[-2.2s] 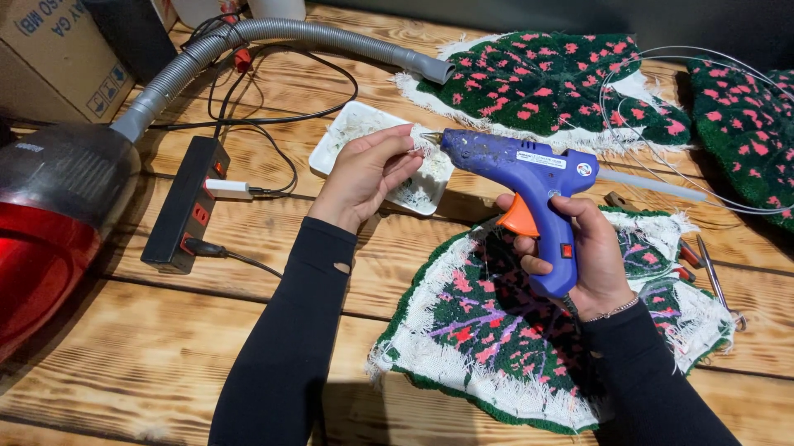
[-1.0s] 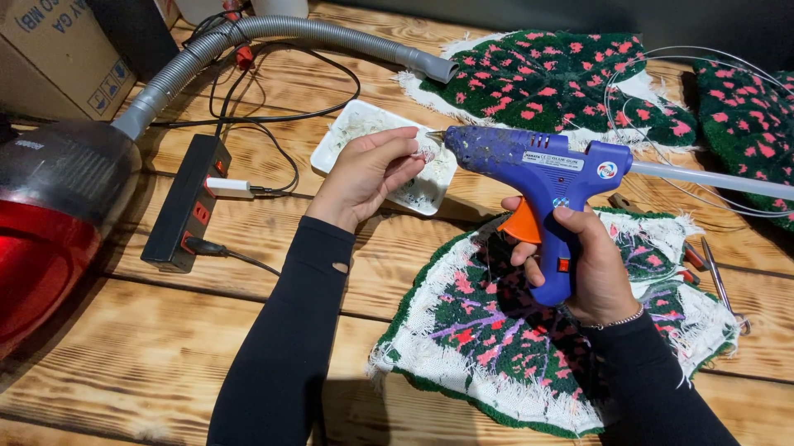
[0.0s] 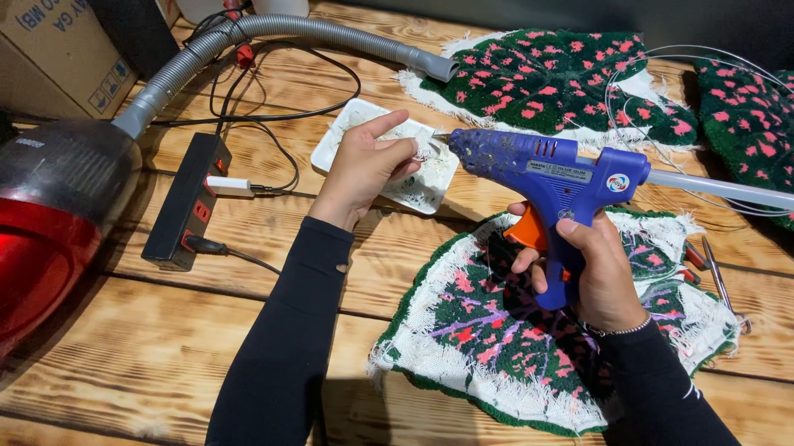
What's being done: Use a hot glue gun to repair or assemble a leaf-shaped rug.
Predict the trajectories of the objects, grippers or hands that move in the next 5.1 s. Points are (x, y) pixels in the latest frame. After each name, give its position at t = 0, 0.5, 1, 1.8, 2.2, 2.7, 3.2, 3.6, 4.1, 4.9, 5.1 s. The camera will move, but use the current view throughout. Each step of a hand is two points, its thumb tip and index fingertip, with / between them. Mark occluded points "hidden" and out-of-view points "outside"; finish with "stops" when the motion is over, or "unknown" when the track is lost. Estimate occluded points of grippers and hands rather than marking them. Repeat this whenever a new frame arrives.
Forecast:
blue hot glue gun: (557, 178) (558, 180) (553, 184) (554, 188) (575, 167) (569, 179) (575, 177) stops
frayed white fabric scrap: (423, 144) (425, 143) (422, 145) (440, 147) (440, 147) (440, 147) (440, 147) hidden hidden hidden hidden
left hand: (413, 145)/(405, 113) (413, 142)/(410, 110) (409, 142)/(408, 105) (380, 146)/(380, 144) (359, 139)/(363, 140) (381, 141)/(376, 135) (392, 138)/(402, 137) (405, 148)/(413, 139) (405, 143)/(419, 139) (410, 143)/(420, 138) (406, 142)/(413, 134)
right hand: (569, 220)/(538, 193) (568, 220)/(533, 199) (560, 226)/(539, 192) (588, 199)/(540, 194) (604, 170)/(586, 185) (585, 175)/(576, 199) (548, 165)/(555, 162) (444, 147)/(429, 150) (437, 147)/(424, 143) (427, 139)/(424, 137) (431, 135)/(423, 137)

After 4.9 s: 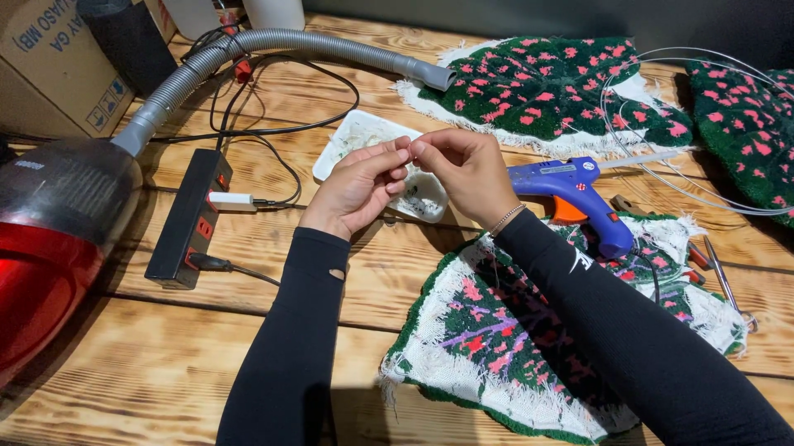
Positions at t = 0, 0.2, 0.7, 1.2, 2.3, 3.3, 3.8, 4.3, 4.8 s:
thin white thread: (411, 154) (412, 153) (404, 149) (405, 154) (405, 149) (406, 164) (405, 161) (406, 161) (383, 169)
right hand: (418, 148)/(414, 146) (422, 144)/(414, 146) (411, 149)/(406, 136) (414, 155)/(407, 141) (412, 150)/(405, 138) (416, 155)/(406, 148) (414, 158)/(404, 151) (416, 159)/(405, 153) (434, 136)/(432, 148)

